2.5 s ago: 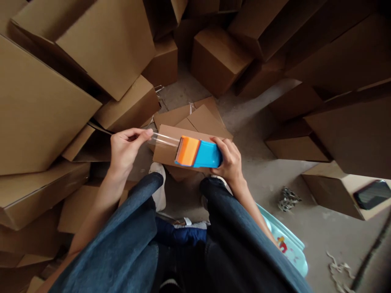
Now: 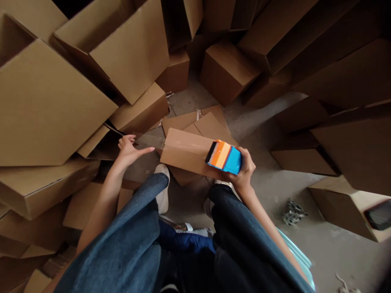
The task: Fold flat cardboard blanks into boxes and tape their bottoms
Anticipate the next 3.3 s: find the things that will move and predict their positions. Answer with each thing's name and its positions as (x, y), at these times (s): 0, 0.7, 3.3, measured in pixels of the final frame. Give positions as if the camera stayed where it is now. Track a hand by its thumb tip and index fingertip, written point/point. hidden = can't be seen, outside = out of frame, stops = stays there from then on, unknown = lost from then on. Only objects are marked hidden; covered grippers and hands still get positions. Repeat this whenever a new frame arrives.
left hand: (153, 149)/(135, 137) (158, 142)/(137, 135) (160, 121)/(165, 120)

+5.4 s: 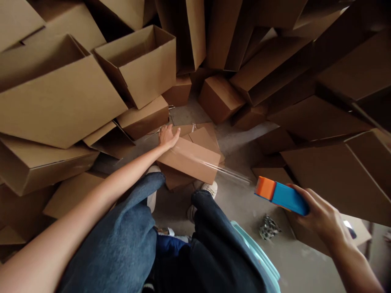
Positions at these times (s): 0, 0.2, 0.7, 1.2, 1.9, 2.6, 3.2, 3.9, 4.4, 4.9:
blue and orange tape dispenser: (281, 196) (288, 199) (295, 200) (309, 201) (281, 195) (239, 179) (218, 179) (216, 150) (216, 159) (216, 159)
left hand: (178, 129)/(173, 126) (178, 129)/(173, 126) (178, 129)/(173, 126) (178, 129)/(173, 127) (177, 129)/(174, 129) (177, 129)/(174, 130) (175, 130)/(176, 132) (174, 131)/(176, 134) (177, 128)/(176, 123) (177, 129)/(176, 124)
right hand: (298, 204)/(290, 184) (303, 204)/(295, 185) (310, 205)/(306, 185) (331, 216)/(322, 188) (293, 201)/(280, 188) (247, 186)/(241, 175) (218, 183)/(218, 169) (215, 160)/(219, 152) (233, 140)/(234, 132) (187, 140)/(185, 128)

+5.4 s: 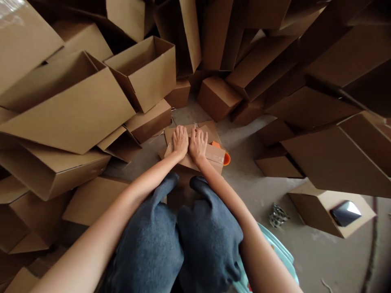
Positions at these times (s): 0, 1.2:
left hand: (184, 134)/(184, 128) (191, 142)/(199, 134)
right hand: (193, 138)/(193, 129) (216, 146)/(216, 143)

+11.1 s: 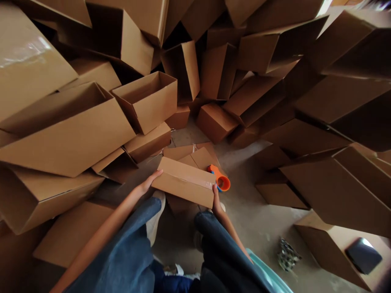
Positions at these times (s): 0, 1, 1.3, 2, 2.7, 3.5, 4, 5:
small narrow cardboard box: (185, 181) (190, 183) (190, 185) (190, 187) (190, 186) (190, 189) stops
left hand: (163, 170)/(167, 173) (178, 170)/(168, 152) (176, 173)/(167, 155) (176, 176)/(166, 155) (176, 175)/(166, 155) stops
right hand: (214, 184)/(202, 184) (212, 194)/(213, 182) (213, 190)/(215, 176) (211, 188)/(213, 182) (210, 185)/(213, 182) (211, 198)/(213, 184) (213, 198)/(212, 185) (215, 199)/(213, 186)

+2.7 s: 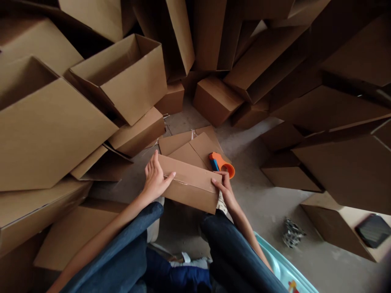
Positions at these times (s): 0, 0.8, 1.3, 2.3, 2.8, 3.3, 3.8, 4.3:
right hand: (212, 179)/(216, 174) (214, 194)/(215, 177) (217, 194)/(215, 177) (219, 196)/(216, 179) (218, 194)/(216, 179) (209, 194)/(214, 178) (210, 190)/(213, 178) (211, 189)/(213, 178)

